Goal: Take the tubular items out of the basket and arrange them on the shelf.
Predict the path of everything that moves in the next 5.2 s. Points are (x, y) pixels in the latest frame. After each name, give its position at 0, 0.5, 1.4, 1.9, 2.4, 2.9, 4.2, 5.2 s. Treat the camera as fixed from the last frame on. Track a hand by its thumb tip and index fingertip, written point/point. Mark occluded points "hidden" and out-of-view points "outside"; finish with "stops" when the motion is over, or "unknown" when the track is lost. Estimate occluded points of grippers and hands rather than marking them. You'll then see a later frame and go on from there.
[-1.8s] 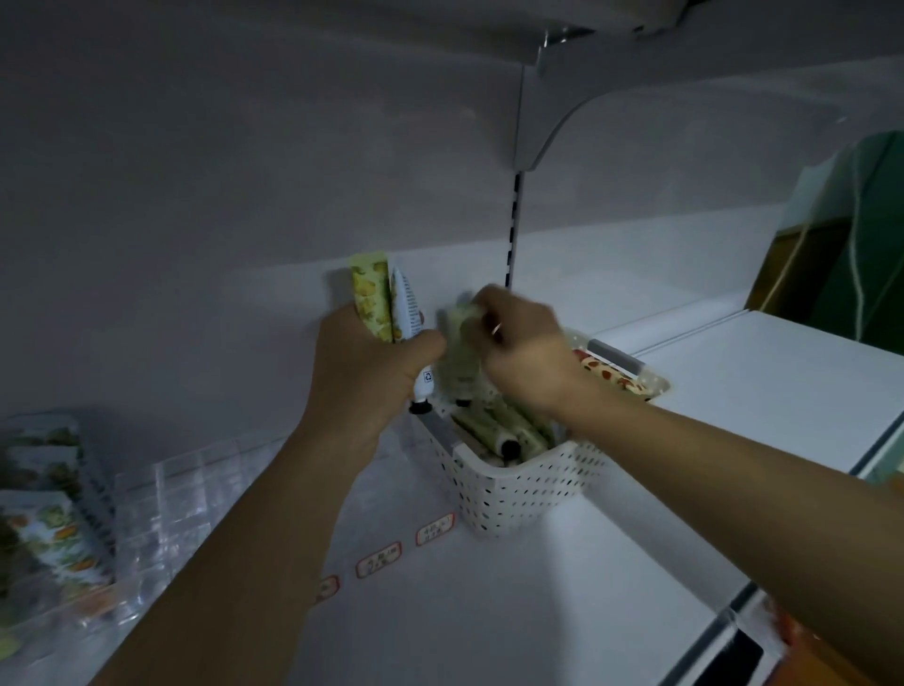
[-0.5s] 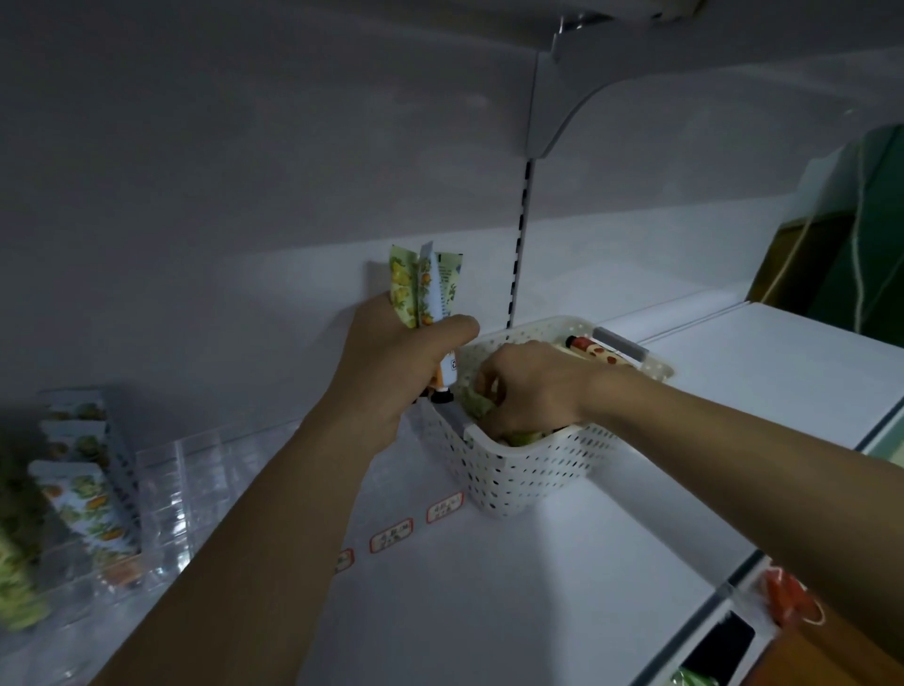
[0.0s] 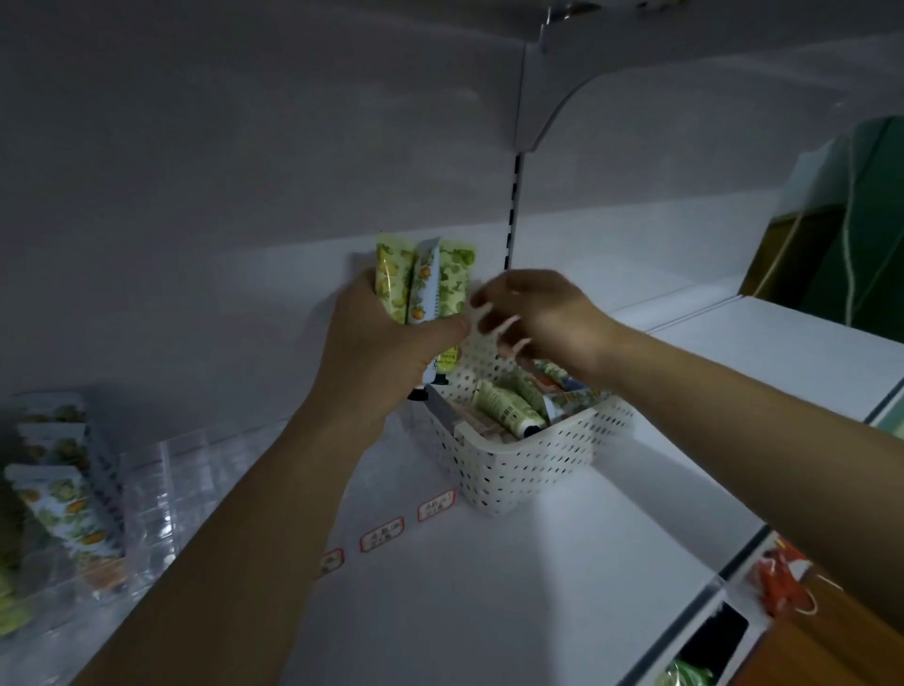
yellow pineapple-print tube: (393, 286) (358, 274) outside outside hidden outside outside (121, 579)
light blue orange-print tube: (424, 304) (392, 294) outside outside outside outside outside (167, 589)
green olive-print tube: (453, 297) (420, 286) outside outside outside outside outside (207, 566)
green olive-print tube: (508, 407) (485, 290) outside outside outside outside outside (118, 431)
left hand: (463, 322)/(448, 295) (438, 312)/(419, 301) outside outside outside outside outside (219, 633)/(198, 537)
right hand: (483, 293)/(473, 312) (483, 302)/(467, 294) outside outside outside outside outside (161, 405)/(190, 400)

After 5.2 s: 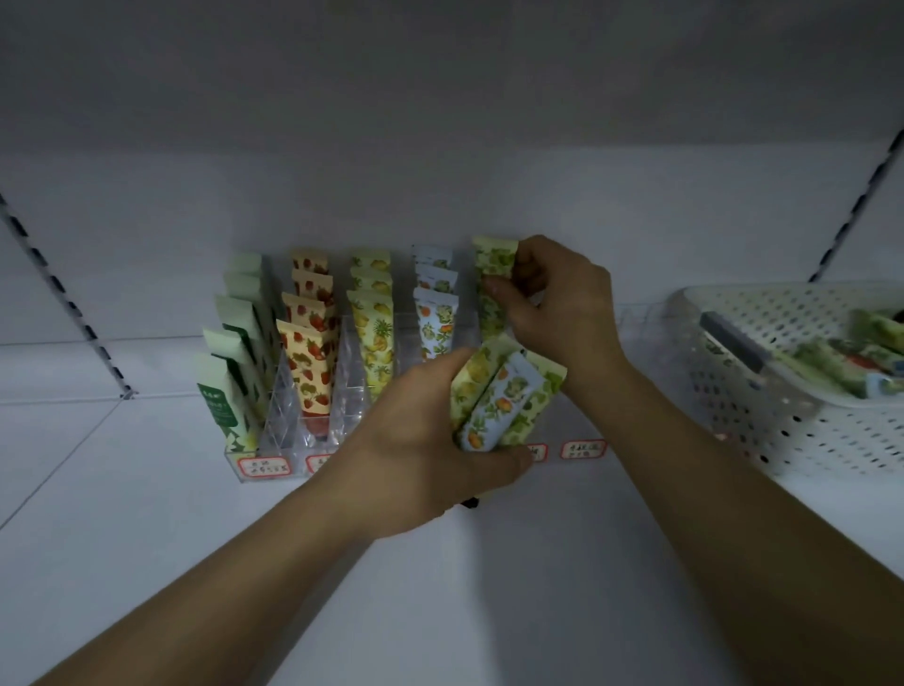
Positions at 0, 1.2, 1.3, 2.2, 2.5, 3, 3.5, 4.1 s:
yellow pineapple-print tube: (473, 386) (431, 397) (440, 406) (389, 374) (377, 365) (360, 361) (427, 397) (457, 430)
light blue orange-print tube: (500, 406) (448, 424) (458, 430) (419, 407) (415, 397) (402, 387) (459, 410) (487, 437)
pale green blueberry-print tube: hidden (481, 392) (491, 404) (453, 379) (475, 333) (476, 314) (538, 259) (562, 278)
green olive-print tube: (534, 399) (512, 284) (511, 291) (488, 288) stops
left hand: (532, 452)/(524, 377) (479, 443)/(479, 405) (487, 453)/(488, 414) (460, 403)/(473, 371) (468, 401)/(449, 366) (448, 385)/(424, 363) (489, 416)/(495, 378) (502, 452)/(512, 403)
right hand: (486, 278)/(508, 279) (523, 254)/(525, 265) (508, 266)/(514, 270) (445, 344)/(446, 354) (507, 275)/(491, 289) (473, 297)/(462, 299) (553, 224)/(541, 247) (553, 257)/(560, 257)

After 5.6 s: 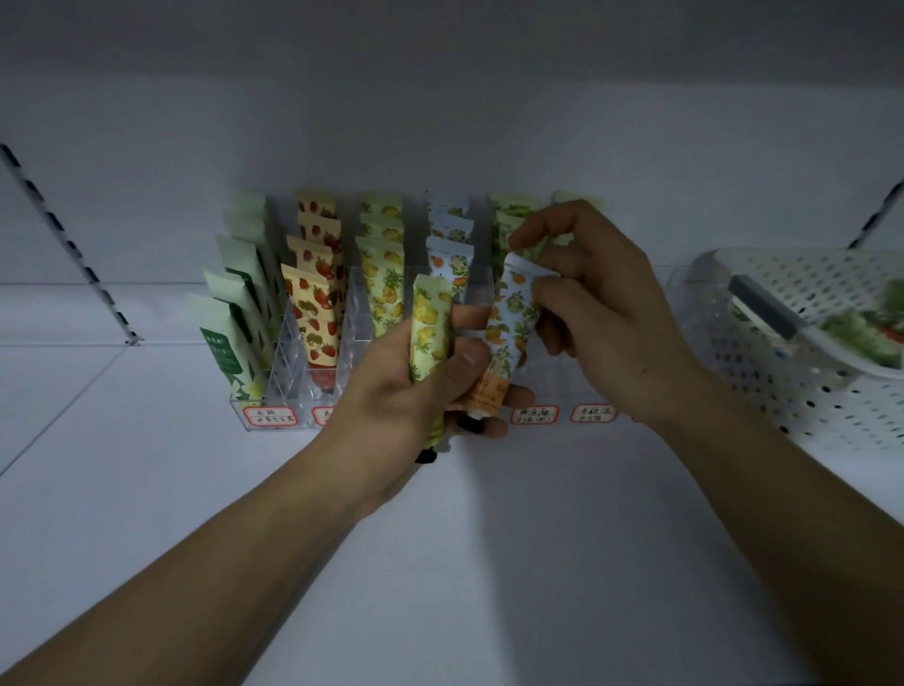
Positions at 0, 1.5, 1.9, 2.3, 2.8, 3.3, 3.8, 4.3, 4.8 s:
yellow pineapple-print tube: (429, 347) (377, 356) (413, 355) (439, 308) (438, 271) (376, 298) (383, 319) (382, 327) (382, 327)
light blue orange-print tube: (507, 332) (446, 318) (448, 330) stops
left hand: (484, 348)/(489, 317) (397, 365)/(403, 362) (427, 395)/(437, 384) (420, 328)/(429, 375) (350, 379)/(378, 356) (352, 446)/(379, 379) (347, 449)/(379, 382) (348, 458)/(383, 396) (699, 358)/(728, 333)
right hand: (539, 281)/(516, 251) (422, 302)/(460, 308) (446, 302)/(446, 286) (475, 283)/(464, 256) (454, 249)/(451, 242) (359, 283)/(356, 229) (359, 279)/(376, 243) (406, 324)/(404, 266) (845, 253)/(818, 233)

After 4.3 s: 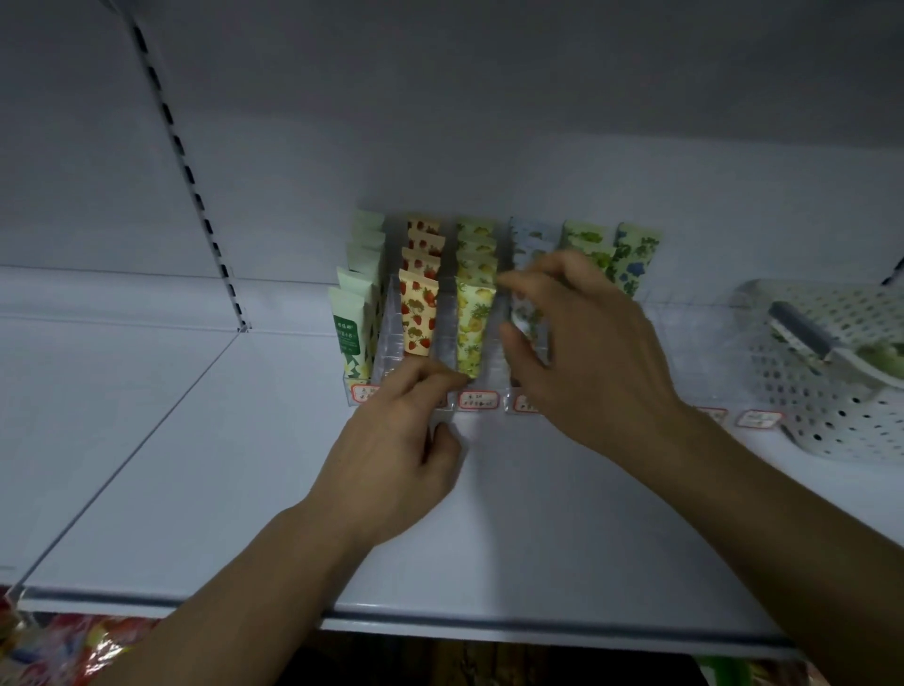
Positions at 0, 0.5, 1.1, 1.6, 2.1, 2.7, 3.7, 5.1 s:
yellow pineapple-print tube: hidden hidden outside outside (896, 222) (879, 219) (832, 203) (416, 304)
pink tube with red label: hidden hidden hidden hidden outside hidden hidden (445, 255)
green olive-print tube: hidden hidden hidden hidden outside outside outside (497, 328)
green olive-print tube: hidden hidden hidden outside outside outside outside (479, 320)
left hand: (443, 429)/(471, 382) (748, 362)/(772, 344) outside outside outside outside/(899, 262) outside (514, 355)/(495, 304)
right hand: (504, 322)/(502, 276) (874, 286)/(851, 268) outside outside outside (856, 332)/(851, 320) outside (544, 236)/(544, 269)

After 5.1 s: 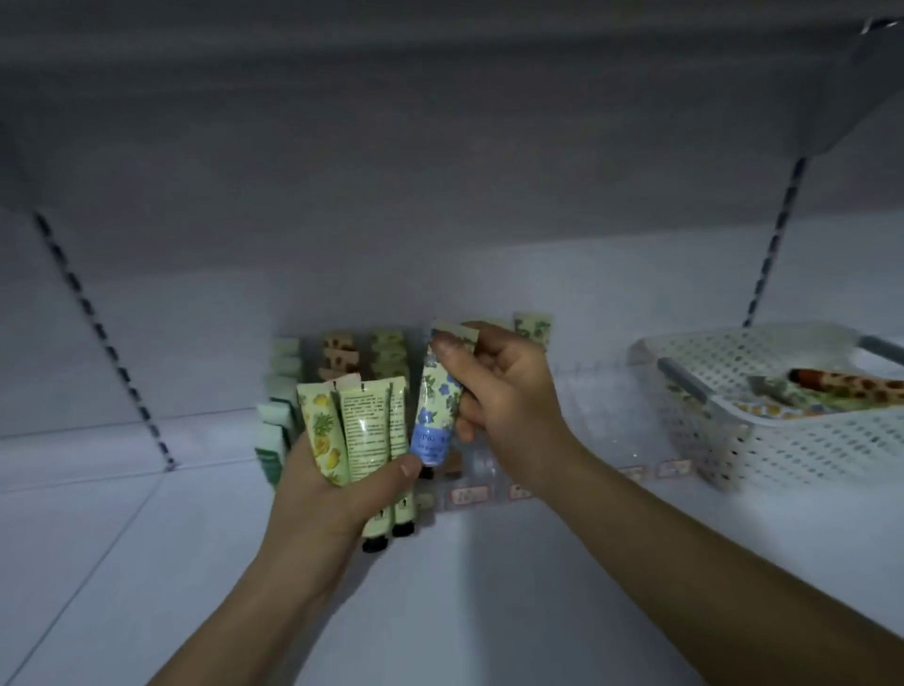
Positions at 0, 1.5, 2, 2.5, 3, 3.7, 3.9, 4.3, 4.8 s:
yellow pineapple-print tube: (325, 431) (433, 424) (432, 424) (427, 421) (428, 422) (422, 418) (423, 417) (400, 413) (399, 410)
pink tube with red label: (347, 380) (452, 376) (456, 373) (446, 372) (447, 372) hidden hidden hidden hidden
green olive-print tube: (400, 446) (489, 404) (486, 422) (495, 404) (506, 389) (512, 378) (509, 380) (519, 373) (491, 383)
green olive-print tube: (369, 453) (467, 420) (465, 433) (462, 430) (465, 431) (458, 425) (458, 427) (437, 413) (435, 413)
pale green blueberry-print tube: (441, 396) (538, 363) (528, 407) stops
left hand: (424, 465)/(406, 413) (489, 446)/(471, 400) (496, 452)/(492, 418) (492, 447)/(485, 413) (505, 454)/(482, 417) (495, 439)/(476, 432) (491, 440)/(473, 422) (462, 415)/(458, 415) (471, 409)/(459, 421)
right hand: (436, 348)/(445, 373) (522, 364)/(556, 365) (484, 394)/(481, 388) (514, 367)/(517, 360) (521, 366)/(498, 348) (553, 329)/(518, 333) (534, 345)/(518, 341) (532, 344)/(527, 338) (489, 367)/(508, 362)

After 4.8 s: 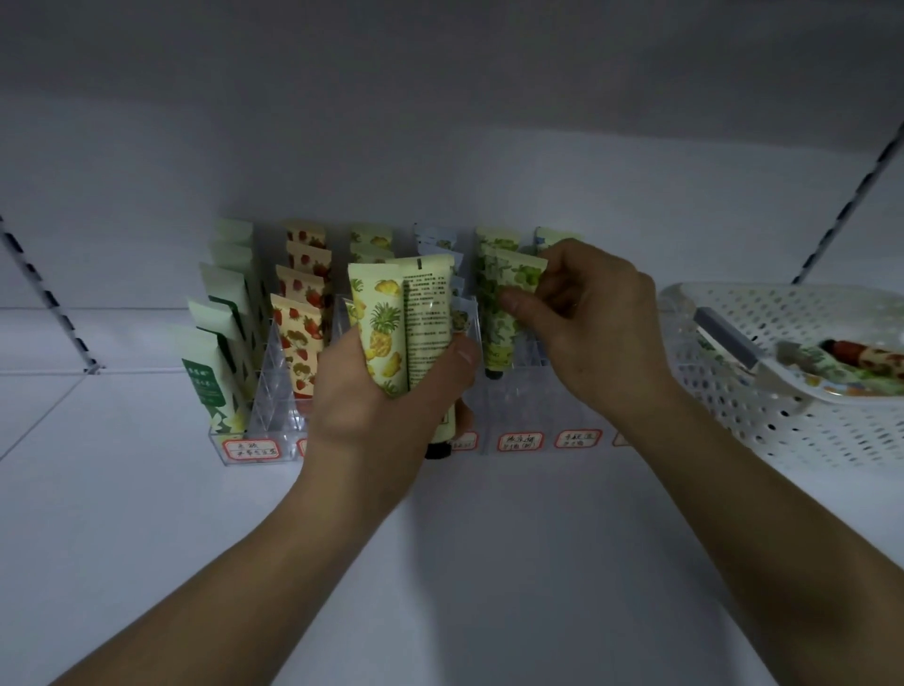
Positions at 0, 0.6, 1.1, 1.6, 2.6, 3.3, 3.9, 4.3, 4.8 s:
yellow pineapple-print tube: (380, 330) (411, 346) (420, 346) (424, 348) (428, 341) (428, 338) (494, 405) (510, 439) (513, 441)
pink tube with red label: hidden hidden (467, 368) (455, 360) (473, 345) (519, 324) (672, 263) (629, 269) (610, 266)
green olive-print tube: (429, 339) (469, 361) (549, 338) (505, 324) (513, 358) (528, 344) stops
left hand: (477, 340)/(458, 353) (505, 387)/(493, 358) (498, 366)/(509, 361) (506, 399)/(504, 358) (481, 370)/(485, 344) (483, 368)/(476, 333) (499, 420)/(511, 392) (502, 458)/(525, 396) (507, 461)/(527, 395)
right hand: (500, 292)/(525, 287) (521, 289)/(550, 307) (579, 286)/(550, 287) (512, 308)/(502, 321) (508, 315)/(540, 309) (550, 297)/(525, 272) (697, 221)/(664, 243) (627, 250)/(627, 244) (590, 262)/(607, 254)

